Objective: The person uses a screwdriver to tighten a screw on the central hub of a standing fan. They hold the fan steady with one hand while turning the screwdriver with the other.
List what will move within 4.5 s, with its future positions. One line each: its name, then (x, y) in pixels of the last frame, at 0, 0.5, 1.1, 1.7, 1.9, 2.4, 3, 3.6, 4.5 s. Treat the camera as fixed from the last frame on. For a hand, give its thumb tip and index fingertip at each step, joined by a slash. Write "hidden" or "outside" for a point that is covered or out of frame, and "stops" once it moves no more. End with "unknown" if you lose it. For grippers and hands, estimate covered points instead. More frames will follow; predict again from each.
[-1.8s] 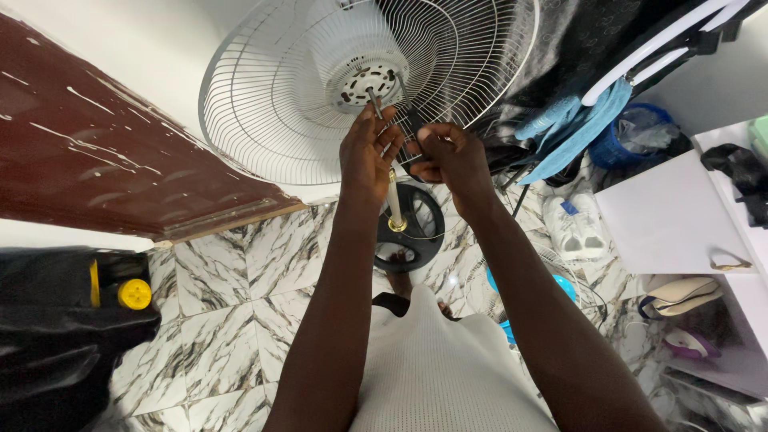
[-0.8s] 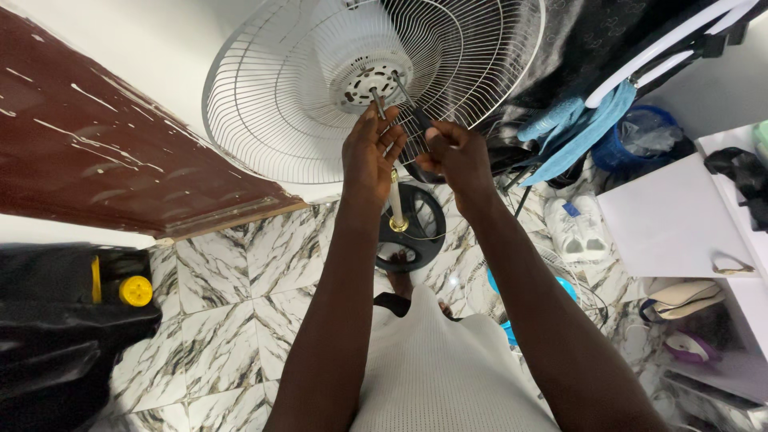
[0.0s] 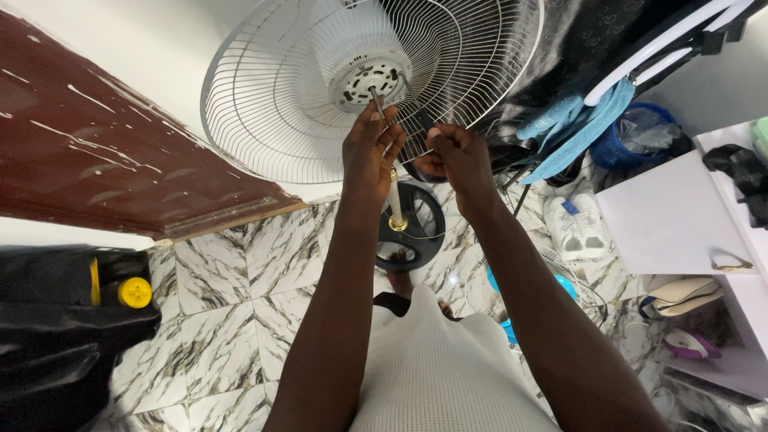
right hand: (433, 132)/(431, 131) (430, 132)/(428, 131) (423, 133)/(425, 125) (427, 134)/(415, 141) (425, 136)/(422, 133) (423, 136)/(422, 128) (427, 136)/(429, 124) (414, 141)/(416, 130) (410, 143)/(425, 123)

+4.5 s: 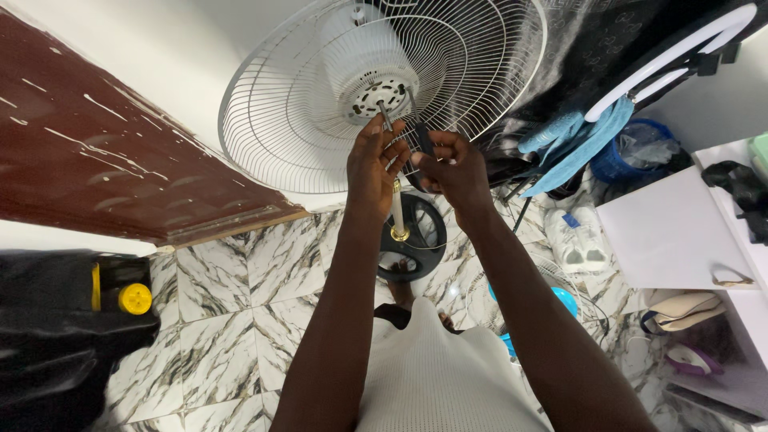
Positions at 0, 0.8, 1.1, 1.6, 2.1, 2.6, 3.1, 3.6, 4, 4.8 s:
right hand: (416, 157)/(430, 138) (426, 150)/(426, 140) (429, 154)/(421, 153) (421, 158)/(424, 145) (434, 152)/(425, 144) (427, 152)/(422, 146) (417, 158)/(418, 151) (426, 148)/(430, 143) (421, 152)/(425, 141) (417, 154)/(413, 145)

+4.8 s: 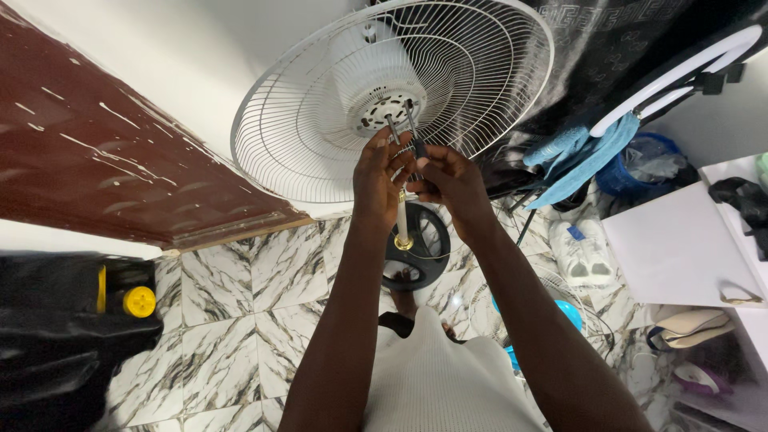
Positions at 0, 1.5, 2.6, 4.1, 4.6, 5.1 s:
black-handled screwdriver: (418, 145) (396, 140) (400, 138) (402, 139) stops
left hand: (381, 142)/(389, 128) (362, 133)/(369, 120) (372, 135)/(386, 120) (391, 137)/(413, 141) (394, 135)/(414, 139) (395, 136)/(419, 140)
right hand: (422, 163)/(419, 154) (404, 153)/(395, 149) (409, 153)/(411, 139) (411, 155)/(412, 149) (424, 150)/(401, 167) (412, 153)/(406, 168)

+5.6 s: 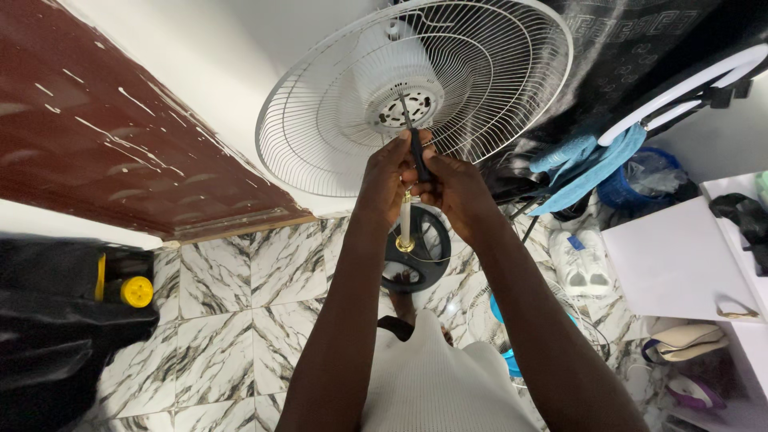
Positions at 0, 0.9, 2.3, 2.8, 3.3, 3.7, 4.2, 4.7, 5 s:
left hand: (404, 133)/(428, 139) (403, 132)/(429, 135) (401, 132)/(425, 132) (386, 132)/(414, 132) (389, 131)/(408, 127) (392, 123)/(401, 113) (387, 108)/(402, 105) stops

